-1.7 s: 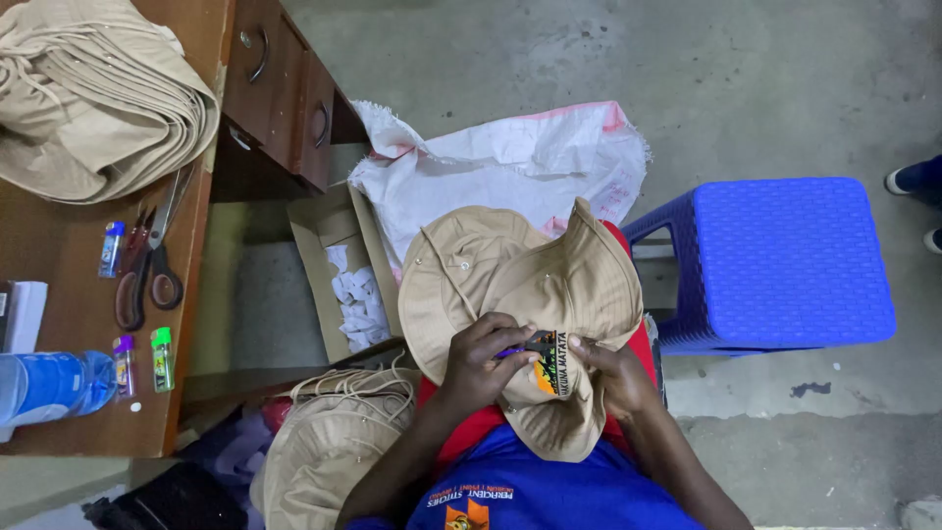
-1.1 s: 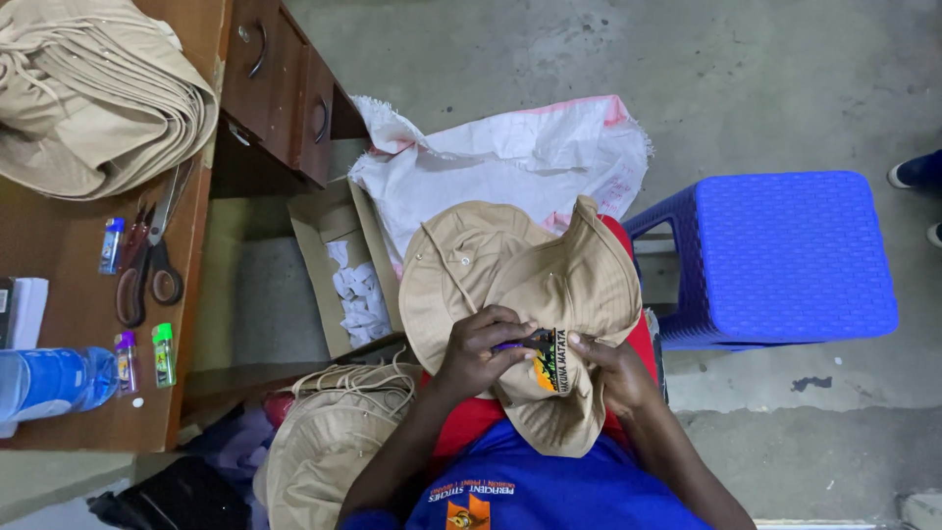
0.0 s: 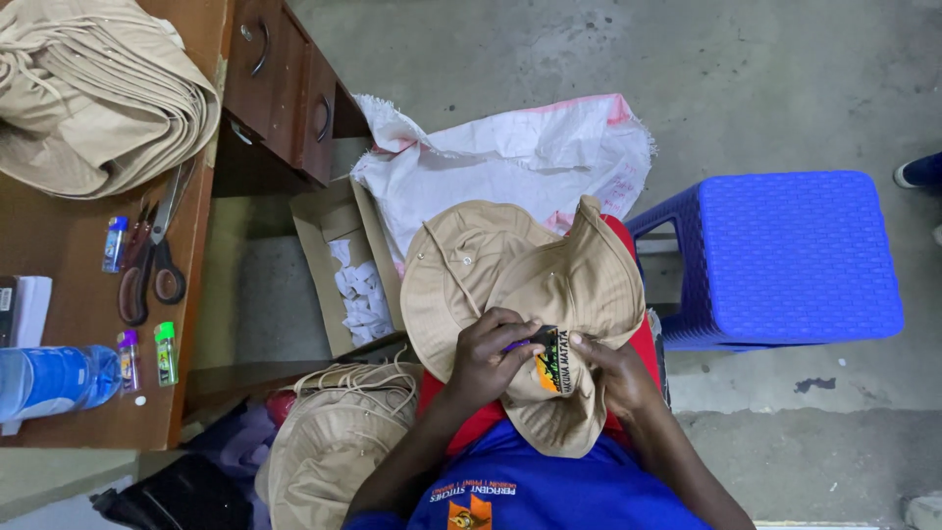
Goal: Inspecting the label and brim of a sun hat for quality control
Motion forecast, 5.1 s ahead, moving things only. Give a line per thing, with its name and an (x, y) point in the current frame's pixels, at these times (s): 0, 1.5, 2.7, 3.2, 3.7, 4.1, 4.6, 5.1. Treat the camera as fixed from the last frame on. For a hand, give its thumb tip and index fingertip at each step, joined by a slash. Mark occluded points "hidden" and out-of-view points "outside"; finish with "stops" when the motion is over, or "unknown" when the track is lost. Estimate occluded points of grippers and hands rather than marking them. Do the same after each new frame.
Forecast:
purple thread snips: (525, 342) (531, 339) (536, 343) (542, 353) (537, 351) (531, 352) (543, 345) (532, 436)
left hand: (542, 343)/(538, 327) (538, 343)/(537, 333) (544, 343)/(546, 333) (551, 356)/(550, 333) (547, 354)/(546, 335) (549, 352)/(546, 329) (548, 348)/(550, 333) (566, 465)/(590, 430)
right hand: (565, 338)/(561, 312) (564, 331)/(558, 313) (554, 340)/(554, 312) (571, 349)/(571, 312) (564, 356)/(570, 313) (565, 353)/(569, 312) (566, 352)/(565, 312) (598, 322)/(581, 318)

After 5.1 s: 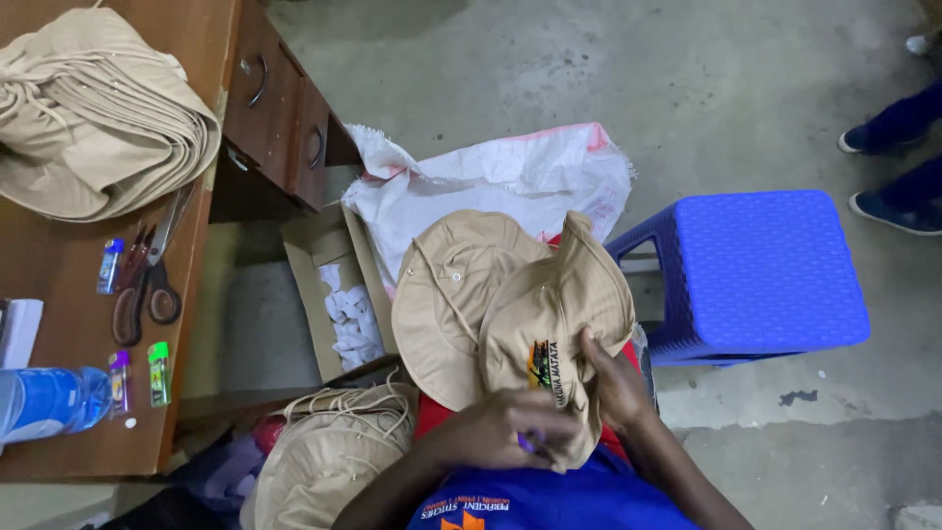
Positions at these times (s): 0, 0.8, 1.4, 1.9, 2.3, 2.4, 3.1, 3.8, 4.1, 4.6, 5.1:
purple thread snips: (525, 440) (457, 320) (534, 354) (533, 354) (533, 350) (531, 357) (532, 360) (529, 359) (529, 360) (528, 359) (520, 352)
left hand: (559, 468)/(581, 432) (475, 313)/(479, 294) (545, 363)/(549, 327) (540, 362)/(543, 329) (537, 358)/(535, 319) (536, 367)/(533, 330) (542, 364)/(537, 332) (540, 361)/(534, 328) (539, 363)/(534, 332) (539, 363)/(538, 336) (525, 363)/(523, 332)
right hand: (585, 330)/(569, 329) (568, 352)/(569, 328) (568, 352)/(565, 329) (561, 350)/(557, 330) (562, 353)/(558, 329) (566, 353)/(563, 332) (552, 356)/(550, 331) (551, 358)/(554, 333) (549, 357)/(552, 330) (552, 360)/(559, 331) (561, 346)/(569, 315)

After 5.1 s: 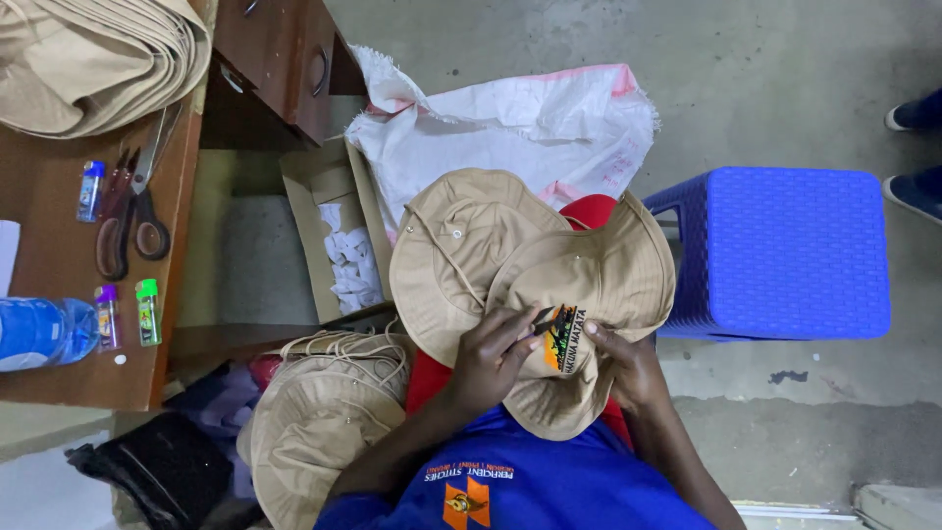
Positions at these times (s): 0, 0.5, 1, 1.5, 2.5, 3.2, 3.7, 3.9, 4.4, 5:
purple thread snips: (534, 325) (521, 334) (523, 332) (526, 332) (528, 338) (547, 347) (529, 340) (527, 340) (532, 336) (529, 327)
left hand: (539, 338)/(540, 305) (528, 351)/(543, 332) (534, 348)/(547, 327) (533, 348)/(551, 328) (543, 353)/(551, 329) (559, 359)/(568, 334) (547, 350)/(555, 331) (547, 350)/(557, 331) (549, 349)/(559, 324) (544, 339)/(556, 323)

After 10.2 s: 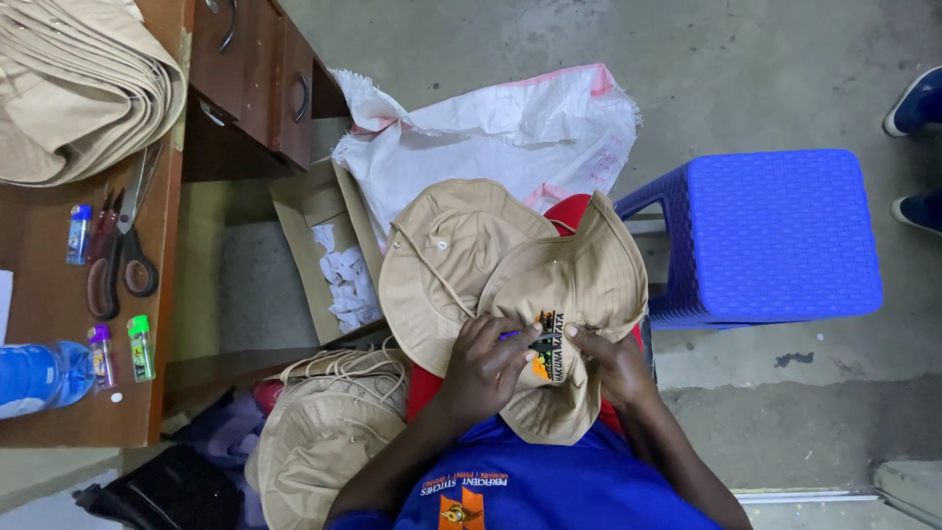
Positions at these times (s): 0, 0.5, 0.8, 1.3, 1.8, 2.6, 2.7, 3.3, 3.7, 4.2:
left hand: (533, 352)/(543, 330) (531, 350)/(546, 326) (535, 350)/(542, 335) (528, 343)/(540, 330) (529, 341)/(541, 316) (531, 344)/(541, 323) (526, 339)/(540, 320) (530, 337)/(537, 320) (532, 334)/(534, 326) (525, 322)/(524, 301)
right hand: (559, 331)/(562, 301) (557, 330)/(560, 300) (560, 333)/(562, 304) (556, 335)/(559, 307) (551, 334)/(555, 304) (550, 336)/(553, 303) (550, 335)/(552, 303) (553, 335)/(553, 302) (555, 334)/(557, 300) (577, 385)/(564, 339)

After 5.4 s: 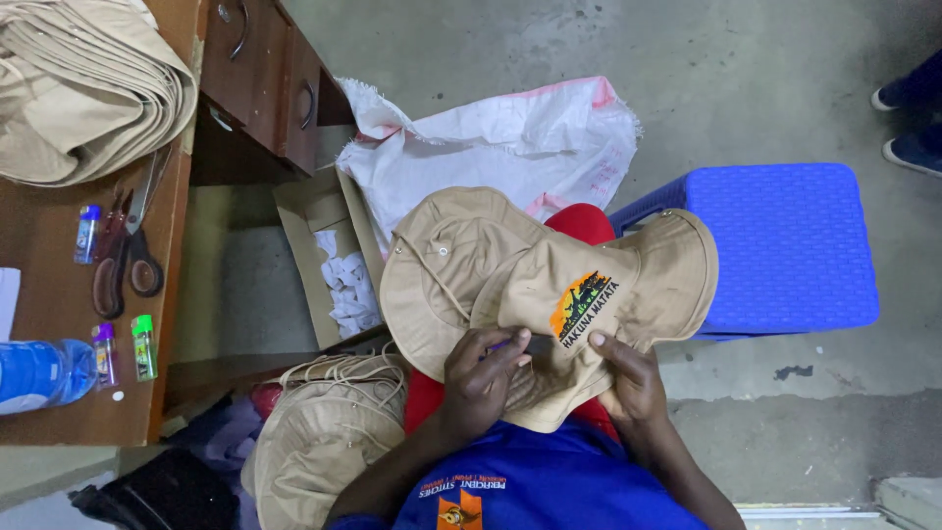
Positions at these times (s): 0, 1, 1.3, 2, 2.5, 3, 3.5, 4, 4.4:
purple thread snips: (512, 344) (496, 333) (503, 342) (508, 346) (508, 343) (506, 351) (507, 350) (511, 348) (519, 355)
left hand: (524, 351)/(525, 333) (506, 340)/(510, 332) (508, 345)/(515, 340) (503, 353)/(521, 343) (516, 354)/(530, 338) stops
right hand: (591, 339)/(589, 289) (574, 342)/(580, 293) (572, 342)/(574, 296) (570, 345)/(571, 298) (570, 341)/(572, 297) (573, 336)/(580, 287) (575, 336)/(574, 297) (577, 335)/(564, 316) (576, 337)/(574, 291)

